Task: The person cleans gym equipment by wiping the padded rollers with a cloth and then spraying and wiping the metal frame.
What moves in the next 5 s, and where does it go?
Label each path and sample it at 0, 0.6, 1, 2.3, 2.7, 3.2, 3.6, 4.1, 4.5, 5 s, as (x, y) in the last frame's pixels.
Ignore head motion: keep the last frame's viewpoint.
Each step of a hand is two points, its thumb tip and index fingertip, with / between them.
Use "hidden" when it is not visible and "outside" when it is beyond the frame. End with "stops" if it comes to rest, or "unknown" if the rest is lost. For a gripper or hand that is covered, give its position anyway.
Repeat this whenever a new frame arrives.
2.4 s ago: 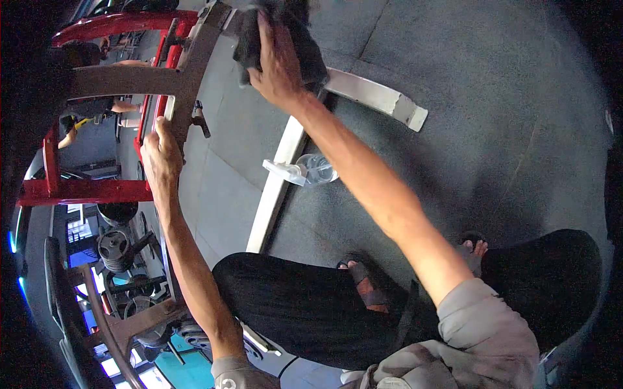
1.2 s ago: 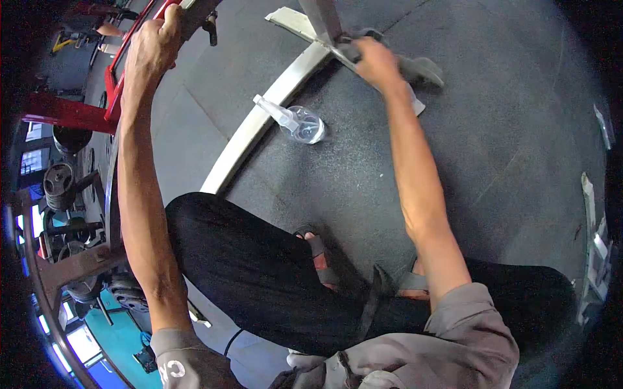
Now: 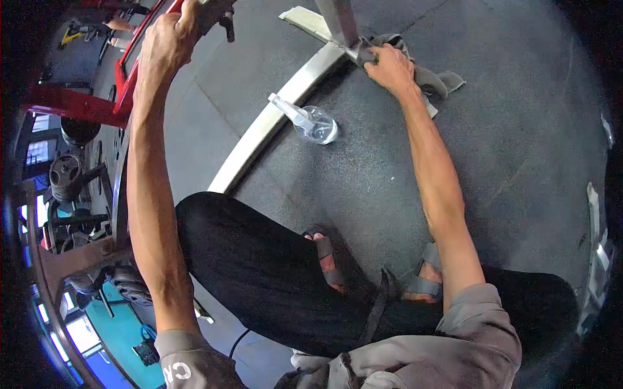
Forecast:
dark gray cloth: (414, 68) (429, 88) (421, 87) (407, 78) (408, 73) (430, 103) (430, 121) (414, 109) (405, 92) (411, 95)
left hand: (198, 1)/(187, 19) (186, 10)/(184, 10) (182, 18)/(185, 9) (187, 8)/(186, 21) (187, 11)/(179, 21) (176, 21)/(179, 11) (173, 21)/outside (175, 26)/(183, 0) (170, 20)/(179, 3) (183, 18)/(185, 7)
right hand: (369, 64)/(371, 54) (412, 80)/(420, 69) (376, 71)/(379, 53) (363, 55)/(371, 37) (368, 52)/(377, 39) (389, 80)/(397, 64) (389, 115)/(411, 98) (377, 100)/(373, 82) (366, 79)/(367, 76) (371, 82)/(372, 72)

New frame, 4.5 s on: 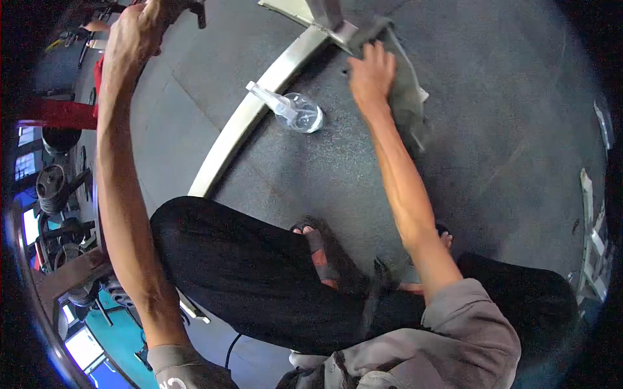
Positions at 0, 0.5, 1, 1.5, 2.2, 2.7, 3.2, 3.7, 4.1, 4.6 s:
dark gray cloth: (394, 76) (401, 78) (373, 59) (400, 93) (401, 86) outside outside outside (326, 5) outside
left hand: (138, 14)/outside (151, 10)/outside (156, 1)/outside (157, 0)/outside (159, 4)/outside outside/(157, 25) outside/(155, 19) outside/(156, 25) outside/(154, 23) outside/(151, 27)
right hand: (353, 63)/(353, 59) (358, 65)/(359, 55) (354, 43)/(366, 21) (375, 98)/(396, 78) (392, 76)/(412, 66) outside outside outside (309, 5)/outside outside

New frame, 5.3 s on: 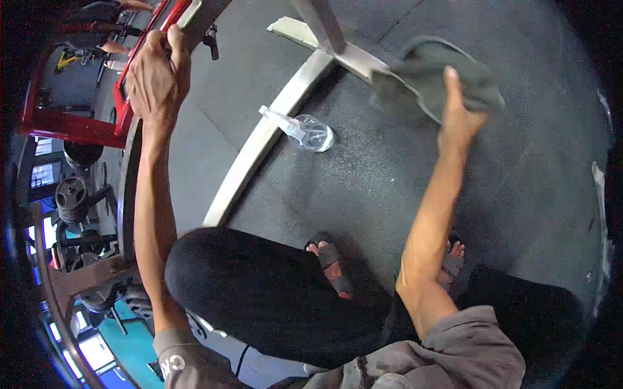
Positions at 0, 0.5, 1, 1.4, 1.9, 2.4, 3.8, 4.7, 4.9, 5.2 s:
dark gray cloth: (436, 80) (534, 42) (565, 285) (540, 301) (544, 290) (541, 269) (359, 64) (367, 83) (361, 73) (409, 91)
clear spray bottle: (304, 131) (305, 131) (347, 158) (348, 142) (327, 124) (349, 147) (288, 217) (277, 174) stops
left hand: (175, 34)/(163, 39) (308, 114)/(275, 104) (373, 105)/(366, 129) (384, 102)/(365, 111) (355, 83)/(339, 92) (383, 114)/(365, 112) (274, 187)/(275, 189) (271, 157)/(267, 155) (270, 152)/(267, 150) (265, 156)/(264, 152)

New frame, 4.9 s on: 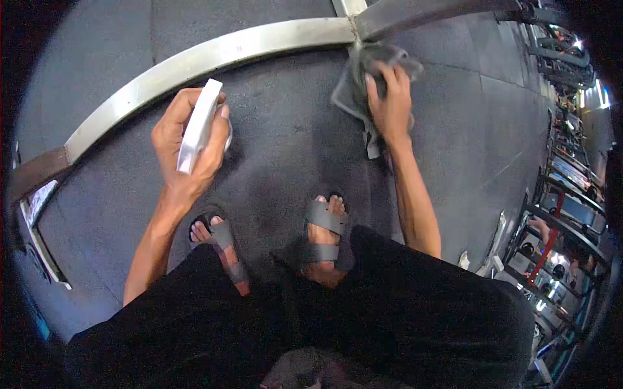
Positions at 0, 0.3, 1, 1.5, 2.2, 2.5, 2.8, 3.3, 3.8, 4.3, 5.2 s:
dark gray cloth: (373, 86) (390, 132) (379, 83) (373, 85) (374, 101) stops
clear spray bottle: (206, 129) (202, 134) (199, 135) (198, 135) (199, 132) (196, 137) (175, 149) (188, 127) (132, 160) (94, 203) (131, 150)
left hand: (223, 111)/(222, 105) (211, 110)/(212, 104) (211, 116)/(207, 108) (209, 115)/(206, 105) (209, 117)/(209, 103) (208, 117)/(205, 107) (212, 105)/(193, 117) (224, 77)/(201, 83) (155, 108)/(143, 121) (106, 148)/(99, 155) (151, 99)/(143, 98)
right hand: (371, 79)/(379, 66) (378, 158)/(383, 145) (362, 82)/(369, 61) (369, 88)/(363, 70) (365, 123)/(364, 102) (373, 106)/(377, 83) stops

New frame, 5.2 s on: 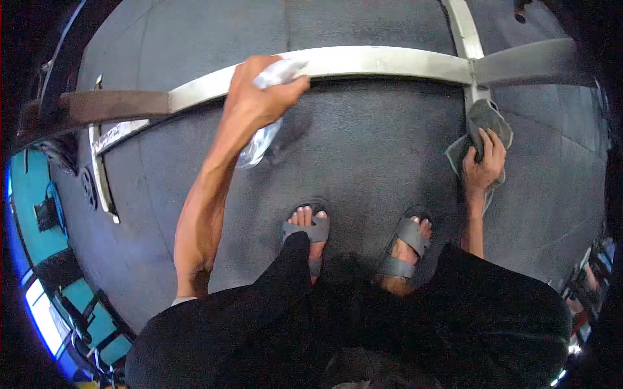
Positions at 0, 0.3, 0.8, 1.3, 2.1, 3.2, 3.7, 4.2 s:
dark gray cloth: (482, 141) (483, 139) (481, 137) (516, 156) (464, 81) (421, 63) (271, 64) (215, 83)
clear spray bottle: (267, 119) (355, 102) (243, 127) (161, 177) stops
left hand: (304, 80)/(289, 76) (402, 82)/(382, 69) (265, 93)/(252, 91) (144, 157)/(146, 151) (145, 173)/(145, 165) (149, 171)/(142, 166) (149, 173)/(140, 168) (203, 184)/(173, 179)
right hand: (475, 146)/(483, 128) (475, 147)/(483, 129) (476, 150)/(481, 130) (525, 130)/(524, 103) (449, 70)/(458, 52) (437, 70)/(449, 67) (286, 77)/(289, 48) (242, 88)/(234, 75)

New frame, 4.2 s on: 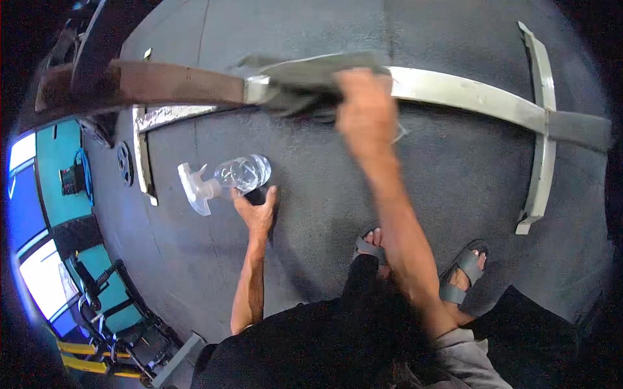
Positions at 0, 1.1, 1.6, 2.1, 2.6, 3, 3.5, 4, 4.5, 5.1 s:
dark gray cloth: (316, 83) (454, 93) (526, 99) (515, 100) (487, 87) (421, 75) (368, 86) (310, 89) (306, 88) (435, 89)
right hand: (348, 96)/(341, 80) (500, 124)/(505, 104) (531, 112)/(538, 114) (533, 114)/(541, 112) (473, 96)/(483, 90) (415, 90)/(426, 77) (395, 95)/(398, 77) (269, 100)/(268, 70) (265, 106)/(259, 83) (407, 107)/(415, 89)

